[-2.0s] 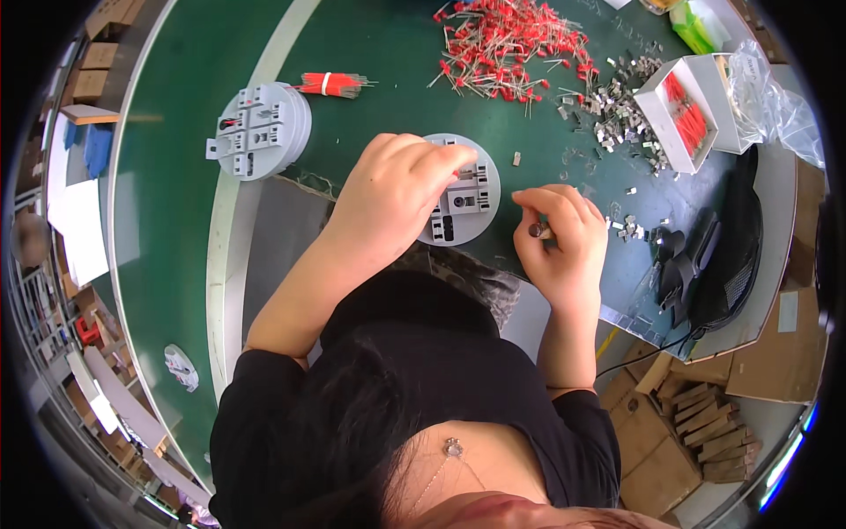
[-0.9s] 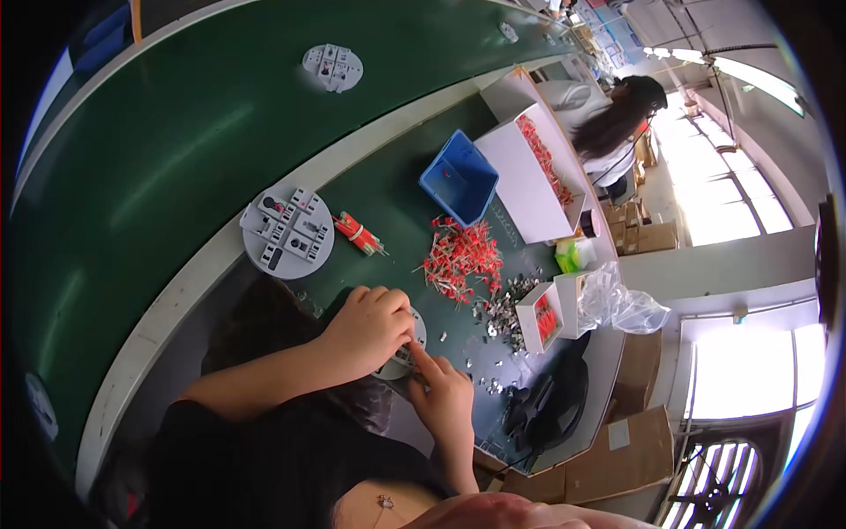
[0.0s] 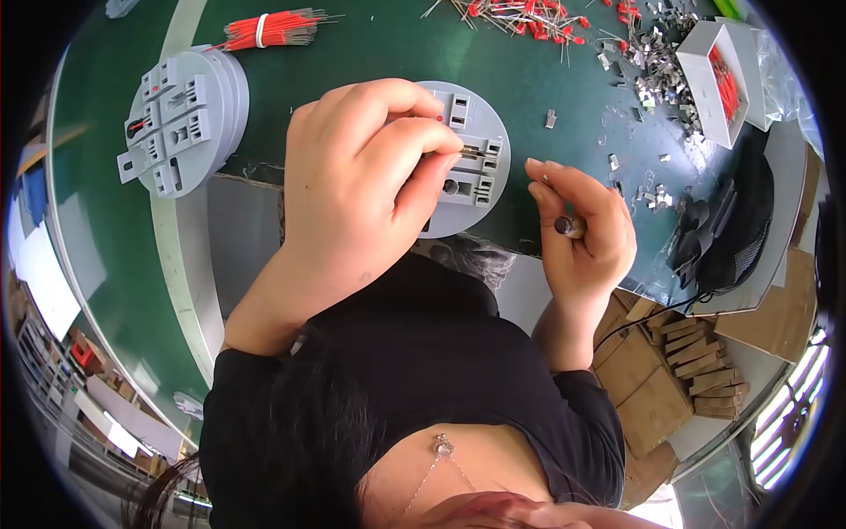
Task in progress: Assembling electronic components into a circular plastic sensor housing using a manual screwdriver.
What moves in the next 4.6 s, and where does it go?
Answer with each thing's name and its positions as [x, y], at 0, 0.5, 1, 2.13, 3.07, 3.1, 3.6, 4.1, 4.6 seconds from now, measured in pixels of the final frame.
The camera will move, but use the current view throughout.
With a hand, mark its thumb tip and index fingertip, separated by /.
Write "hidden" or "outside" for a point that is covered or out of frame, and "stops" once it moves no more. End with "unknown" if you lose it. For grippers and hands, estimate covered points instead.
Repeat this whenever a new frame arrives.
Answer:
round gray plastic sensor housing: [434, 159] [440, 155] [444, 156] [441, 148] [444, 150] [446, 148] [453, 155] stops
small manual screwdriver: [570, 226] [563, 216] [559, 222] [514, 244] [586, 209] [582, 206] [568, 217] [563, 208] [551, 214]
small metal contact clip: hidden [517, 170] [516, 169] [484, 159] [509, 167] [510, 167] [524, 172] [522, 168] [512, 170]
left hand: [432, 151]/[443, 145] [430, 158]/[445, 147] [422, 165]/[438, 153] [431, 154]/[441, 139] [448, 149]/[445, 139] [448, 148]/[445, 138] [444, 159]/[448, 149] stops
right hand: [538, 185]/[546, 167] [529, 178]/[534, 159] [530, 180]/[527, 163] [546, 208]/[520, 160] [543, 163]/[537, 134] [540, 163]/[534, 136] [514, 182]/[539, 181] [515, 179]/[536, 177] [509, 177]/[529, 173]

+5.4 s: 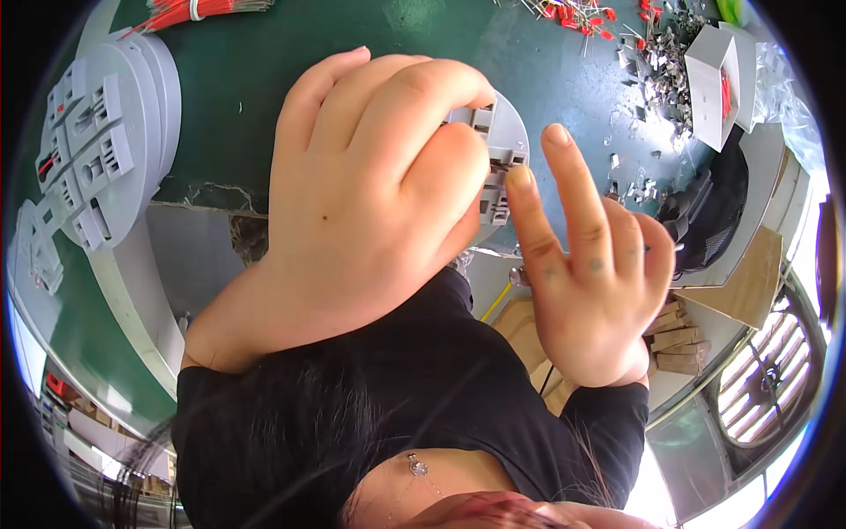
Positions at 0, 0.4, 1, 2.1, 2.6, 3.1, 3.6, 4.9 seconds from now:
round gray plastic sensor housing: [449, 168] [446, 169] [440, 168] [444, 175] [443, 171] [443, 166] [375, 210] [359, 303]
small manual screwdriver: [520, 276] [579, 241] [575, 233] [573, 243] [557, 250] [602, 246] [651, 264] [530, 333]
left hand: [434, 157]/[449, 156] [431, 155]/[445, 154] [432, 160]/[445, 163] [442, 166]/[451, 167] [445, 182]/[454, 165] [426, 251]/[464, 182] [167, 219]/[369, 99] [175, 224]/[425, 180]
right hand: [547, 208]/[521, 165] [521, 194]/[525, 148] [513, 189]/[518, 158] [693, 417]/[637, 346] [642, 415]/[592, 332] [722, 382]/[635, 298] [727, 371]/[678, 315] [662, 490]/[578, 441]

